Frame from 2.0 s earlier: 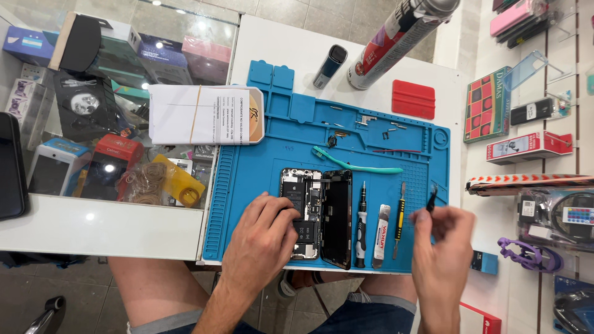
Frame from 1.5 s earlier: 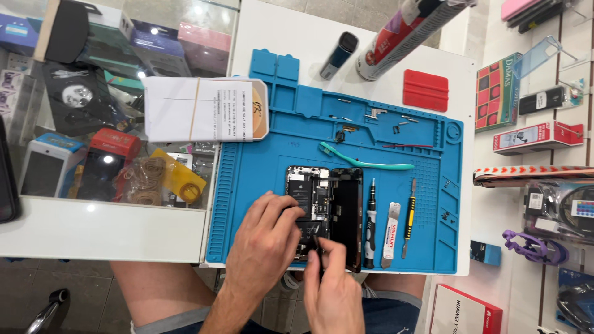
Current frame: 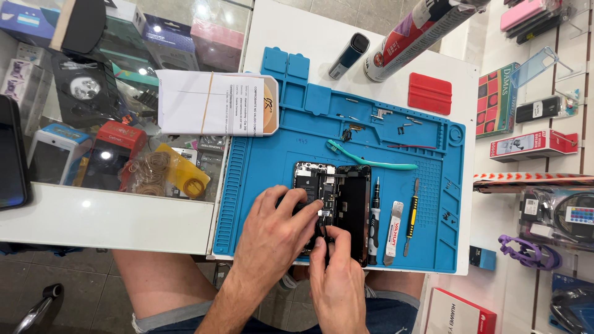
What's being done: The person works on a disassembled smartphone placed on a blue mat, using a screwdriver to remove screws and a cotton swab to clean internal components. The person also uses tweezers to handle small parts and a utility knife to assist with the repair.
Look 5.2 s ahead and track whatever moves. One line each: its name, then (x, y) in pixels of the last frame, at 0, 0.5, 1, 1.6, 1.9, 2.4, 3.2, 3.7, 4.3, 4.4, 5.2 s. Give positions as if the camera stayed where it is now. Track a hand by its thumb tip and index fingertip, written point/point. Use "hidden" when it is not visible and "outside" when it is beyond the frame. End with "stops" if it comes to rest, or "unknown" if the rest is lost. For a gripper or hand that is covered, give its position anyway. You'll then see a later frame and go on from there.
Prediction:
black curved tweezers: (325, 236) (326, 237) (326, 237) (328, 237) (325, 254) (297, 226) (264, 190) (258, 184) stops
black and grey precision screwdriver: (375, 222) (375, 222) (375, 222) (375, 222) (375, 222) (375, 222) (399, 219) (391, 217) (364, 213) stops
left hand: (314, 215)/(317, 205) (305, 213)/(311, 211) (306, 209)/(313, 211) (306, 210)/(314, 210) (311, 212)/(312, 206) (289, 215)/(297, 223) (272, 208)/(263, 194) (321, 222)/(301, 190) (327, 218)/(307, 190) (328, 218)/(306, 190) (321, 213)/(306, 189)
right hand: (319, 243)/(323, 234) (320, 244)/(325, 231) (319, 243)/(318, 234) (322, 241)/(319, 235) (321, 258)/(322, 245) (381, 264)/(369, 251) (394, 234)/(401, 241) (383, 224)/(393, 222) (356, 213)/(372, 215) stops

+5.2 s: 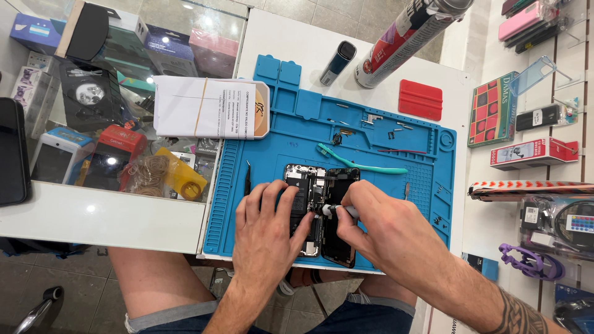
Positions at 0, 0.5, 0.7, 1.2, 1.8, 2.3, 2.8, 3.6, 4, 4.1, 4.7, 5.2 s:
black and grey precision screwdriver: (343, 212) (342, 212) (340, 212) (324, 209) (324, 212) (329, 213) (331, 211) (495, 166) (510, 147) (511, 149) (468, 185) (376, 220)
left hand: (309, 214)/(295, 190) (310, 214)/(294, 190) (313, 218)/(293, 190) (315, 221)/(293, 191) (314, 219)/(293, 191) (314, 220)/(293, 192) (313, 220)/(293, 192) (314, 218)/(293, 192) (313, 217)/(295, 192) (311, 216)/(295, 191) (303, 217)/(303, 202) (303, 211)/(303, 209)
right hand: (339, 213)/(353, 214) (339, 214)/(352, 213) (335, 213)/(354, 216) (333, 222)/(325, 220) (330, 220)/(325, 219) (332, 222)/(326, 218) (330, 220)/(330, 211) (498, 173)/(507, 157) (514, 151)/(516, 144) (514, 152)/(517, 146) (469, 190)/(482, 191) (374, 236)/(383, 238)

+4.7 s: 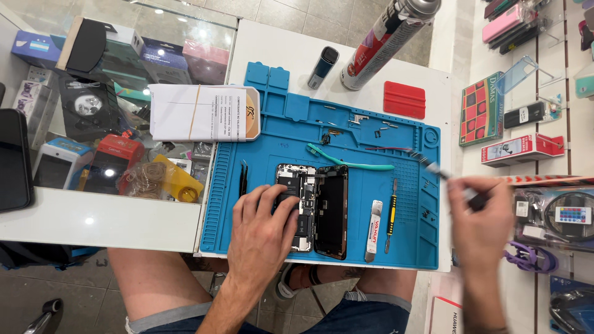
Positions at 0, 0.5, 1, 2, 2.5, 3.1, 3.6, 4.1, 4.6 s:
black and grey precision screwdriver: (449, 177) (366, 215) (366, 216) (361, 218) stops
flat metal pry blade with red lettering: (374, 231) (374, 231) (374, 231) (385, 220) (388, 221) (390, 220) (393, 221) (392, 211) (392, 211)
yellow and black metal spudger: (392, 215) (392, 215) (392, 215) (392, 215) (392, 215) (392, 215) (392, 215) (392, 207) (393, 200)
left hand: (295, 214)/(294, 200) (295, 208)/(296, 206) (308, 212)/(293, 207) (304, 212)/(291, 204) (311, 210)/(288, 205) (303, 204)/(292, 197) (300, 216)/(298, 207) (290, 211)/(291, 206) (269, 208)/(272, 205)
right hand: (451, 182)/(463, 183) (364, 230)/(374, 232) (362, 229)/(372, 231) (371, 224)/(380, 218) (372, 223)/(379, 218) (372, 226)/(379, 219) (370, 225)/(377, 215) (389, 194)/(389, 187) (392, 206)/(393, 197)

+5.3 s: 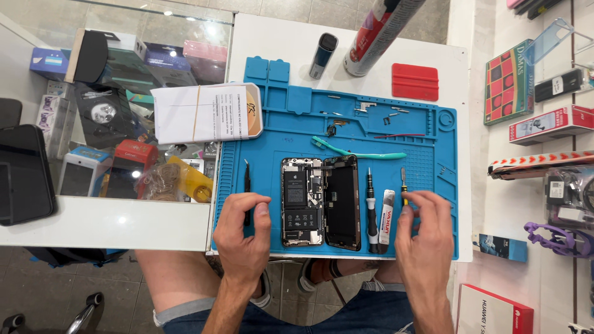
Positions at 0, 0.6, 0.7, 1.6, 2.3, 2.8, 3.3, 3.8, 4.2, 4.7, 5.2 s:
black and grey precision screwdriver: (371, 211) (371, 211) (371, 211) (378, 204) (377, 203) (364, 200) stops
yellow and black metal spudger: (405, 198) (419, 203) stops
left hand: (260, 204)/(267, 202) (260, 203)/(268, 203) (261, 204)/(268, 203) (296, 232)/(298, 232) (296, 229)/(299, 230) (295, 230)/(299, 231) (294, 232)/(298, 231) (294, 231)/(298, 231) (293, 227)/(297, 228) (294, 196)/(296, 190) (302, 166)/(301, 165)
right hand: (407, 208)/(401, 196) (398, 215)/(405, 209) (376, 225)/(389, 224) (381, 221)/(388, 218) (380, 218)/(388, 218) (354, 228)/(378, 211) (350, 222)/(356, 217) (342, 226)/(354, 213) (336, 228)/(348, 207) (325, 234)/(344, 203) (324, 230)/(339, 200)

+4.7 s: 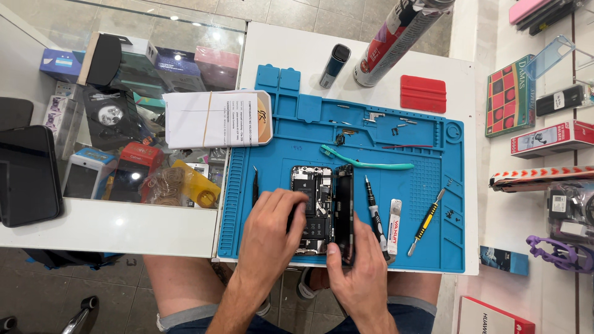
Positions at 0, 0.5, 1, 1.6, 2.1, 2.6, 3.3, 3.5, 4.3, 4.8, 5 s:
left hand: (304, 205)/(306, 199) (312, 175)/(310, 174) (312, 172)/(310, 174) (313, 174)/(316, 174) (301, 170)/(308, 174) (294, 176)/(313, 174) (291, 173)/(303, 174) (292, 172)/(302, 175) (339, 158)/(359, 159) (345, 162)/(356, 169) (345, 162)/(355, 169)
right hand: (332, 245)/(352, 213) (332, 240)/(347, 211) (331, 239)/(346, 205) (332, 239)/(345, 215) (332, 238)/(345, 211) (333, 237)/(343, 214) (330, 239)/(349, 212) (327, 241)/(346, 204) (337, 242)/(350, 209) (368, 250)/(366, 216) (369, 238)/(380, 220)

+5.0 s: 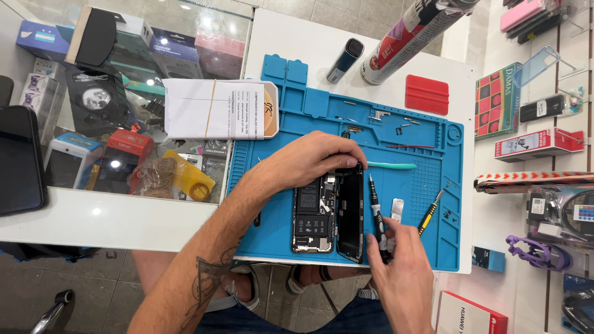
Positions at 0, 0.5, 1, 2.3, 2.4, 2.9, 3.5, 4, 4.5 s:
black and grey precision screwdriver: (378, 217) (377, 216) (377, 218) (379, 189) (378, 187) (373, 187) (370, 187) (352, 178) (351, 179)
flat metal pry blade with red lettering: (397, 212) (392, 219) (386, 249) stops
left hand: (356, 161)/(364, 169) (355, 163)/(365, 168) (355, 163)/(365, 167) (348, 164)/(360, 165) (346, 163)/(359, 165) (349, 169)/(359, 165) (350, 171)/(360, 165) (347, 166)/(350, 169) (348, 166)/(348, 170)
right hand: (373, 238)/(383, 220) (387, 224)/(395, 231) (374, 240)/(386, 242) (379, 193)/(384, 190) (378, 191)/(384, 188) (373, 189)/(379, 187) (362, 187)/(373, 187) (346, 189)/(348, 174) (347, 190)/(346, 176)

